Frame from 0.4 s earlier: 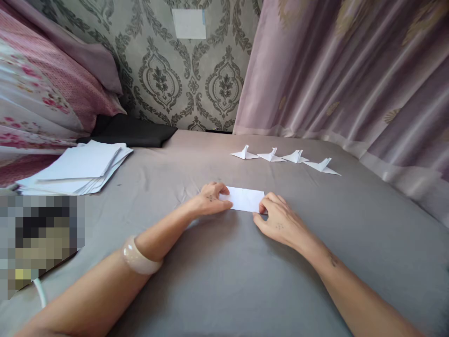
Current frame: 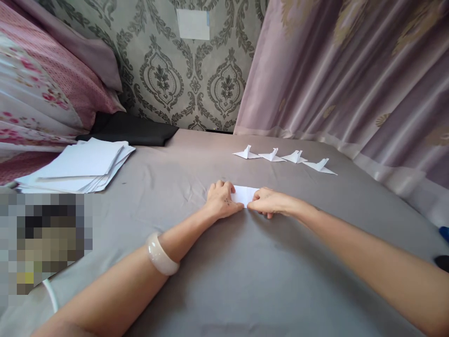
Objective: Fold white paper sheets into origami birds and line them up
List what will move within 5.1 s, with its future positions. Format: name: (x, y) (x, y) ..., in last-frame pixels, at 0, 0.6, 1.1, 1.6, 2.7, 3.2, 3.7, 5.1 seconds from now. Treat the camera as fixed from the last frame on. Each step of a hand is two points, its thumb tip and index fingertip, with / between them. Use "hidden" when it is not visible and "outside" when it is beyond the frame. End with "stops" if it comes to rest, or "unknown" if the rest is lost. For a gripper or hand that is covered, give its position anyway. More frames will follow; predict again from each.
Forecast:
white paper sheet with fold creases: (243, 197) (241, 197) (249, 197) (259, 204) (253, 204) (251, 208) (247, 209) (248, 190)
left hand: (242, 205)/(234, 194) (224, 204)/(233, 193) (226, 202)/(234, 193) (248, 207)/(252, 209) (214, 186)/(220, 180) (248, 205)/(239, 196) (247, 205)/(244, 195) (255, 211)/(252, 215)
right hand: (251, 209)/(258, 208) (247, 211)/(255, 206) (273, 217)/(278, 212) (281, 214)/(286, 212) (272, 203)/(274, 198) (266, 212)/(268, 201) (269, 206)/(268, 209) (273, 212)/(272, 218)

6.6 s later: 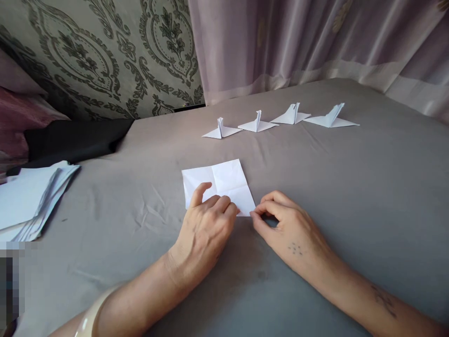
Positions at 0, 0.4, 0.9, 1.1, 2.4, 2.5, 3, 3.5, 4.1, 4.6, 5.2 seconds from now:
left hand: (230, 208)/(231, 220) (237, 203)/(229, 217) (239, 205)/(229, 216) (238, 205)/(228, 216) (230, 209)/(226, 210) (224, 211)/(219, 210) (217, 207)/(211, 206) (213, 204)/(212, 196) (209, 193)/(228, 186) (223, 186)/(212, 172) (215, 195)/(220, 192)
right hand: (258, 215)/(257, 222) (257, 214)/(258, 221) (269, 211)/(267, 219) (271, 216)/(257, 215) (258, 229)/(242, 228) (256, 234)/(241, 229) (234, 242)/(236, 216) (228, 240)/(229, 210) (227, 244)/(227, 213) (233, 244)/(227, 214) (237, 240)/(229, 215)

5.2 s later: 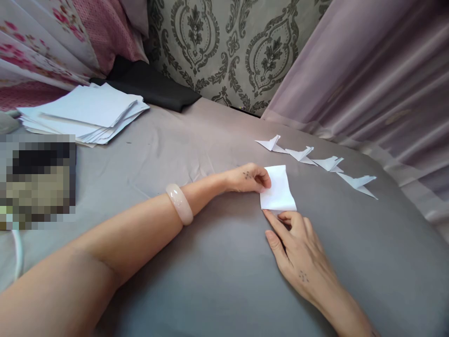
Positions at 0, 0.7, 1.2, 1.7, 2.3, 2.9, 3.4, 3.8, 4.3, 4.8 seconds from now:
left hand: (264, 191)/(270, 191) (257, 207)/(263, 211) (252, 213)/(265, 213) (254, 213)/(267, 213) (254, 213)/(266, 212) (251, 214)/(273, 216) (257, 217)/(280, 218) (244, 200)/(252, 209) (254, 202)/(264, 205) (266, 226)/(269, 217)
right hand: (270, 233)/(265, 211) (271, 235)/(268, 213) (296, 228)/(291, 224) (293, 215)/(286, 220) (288, 216)/(286, 229) (286, 219)/(288, 231) (296, 224)/(284, 215) (274, 231)/(268, 213) (266, 229)/(263, 209) (296, 237)/(280, 236)

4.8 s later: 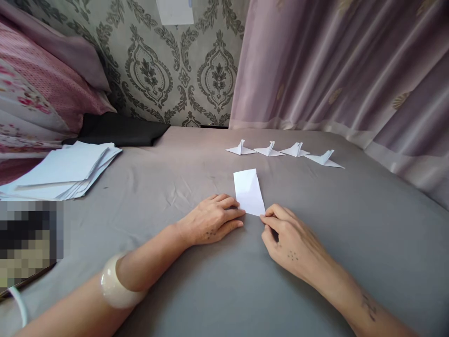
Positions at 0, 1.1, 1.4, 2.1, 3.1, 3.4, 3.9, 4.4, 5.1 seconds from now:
white paper sheet with fold creases: (248, 193) (231, 195) (232, 193) (227, 196) (225, 187) (225, 187) (225, 187) (224, 186) (229, 188)
left hand: (241, 224)/(246, 215) (241, 213)/(243, 209) (232, 215)/(233, 215) (241, 209)/(233, 218) (243, 203)/(235, 214) (242, 203)/(234, 211) (242, 203)/(235, 211) (242, 204)/(235, 213) (233, 205)/(228, 211)
right hand: (271, 226)/(260, 229) (262, 212)/(249, 204) (257, 212)/(245, 204) (269, 216)/(255, 211) (261, 207)/(257, 212) (260, 207)/(258, 213) (270, 207)/(263, 205) (269, 219)/(253, 212) (259, 223)/(248, 217)

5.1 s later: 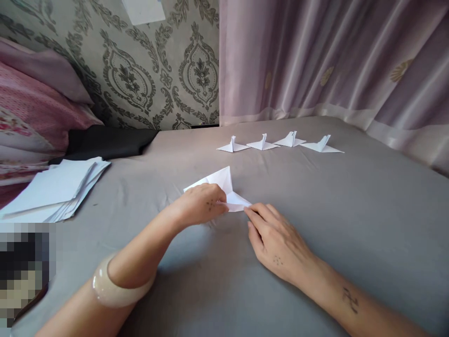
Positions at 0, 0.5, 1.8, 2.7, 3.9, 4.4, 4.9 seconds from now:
white paper sheet with fold creases: (220, 190) (220, 195) (222, 193) (227, 194) (221, 193) (235, 182) (225, 191)
left hand: (226, 208)/(222, 214) (209, 213)/(212, 212) (214, 202)/(216, 204) (224, 197)/(227, 205) (214, 212)/(215, 214) (221, 194)/(226, 196) (216, 205)/(223, 207)
right hand: (255, 224)/(243, 218) (248, 227)/(240, 212) (239, 229)/(234, 207) (239, 232)/(232, 210) (237, 230)/(232, 208) (240, 226)/(235, 206) (236, 228)/(229, 208)

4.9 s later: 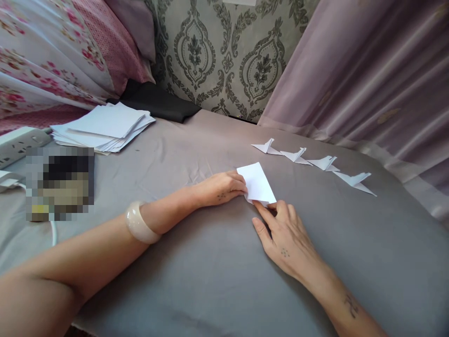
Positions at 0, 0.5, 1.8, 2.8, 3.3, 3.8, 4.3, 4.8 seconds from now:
left hand: (246, 193)/(249, 198) (244, 193)/(248, 199) (250, 203)/(248, 201) (251, 200)/(245, 203) (261, 203)/(247, 201) (256, 201)/(250, 204) (258, 200)/(248, 199) (241, 199)/(249, 203)
right hand: (257, 220)/(254, 201) (252, 221)/(251, 201) (274, 215)/(272, 210) (279, 208)/(268, 199) (278, 204)/(272, 203) (284, 207)/(272, 201) (287, 204)/(273, 204) (282, 210)/(270, 208)

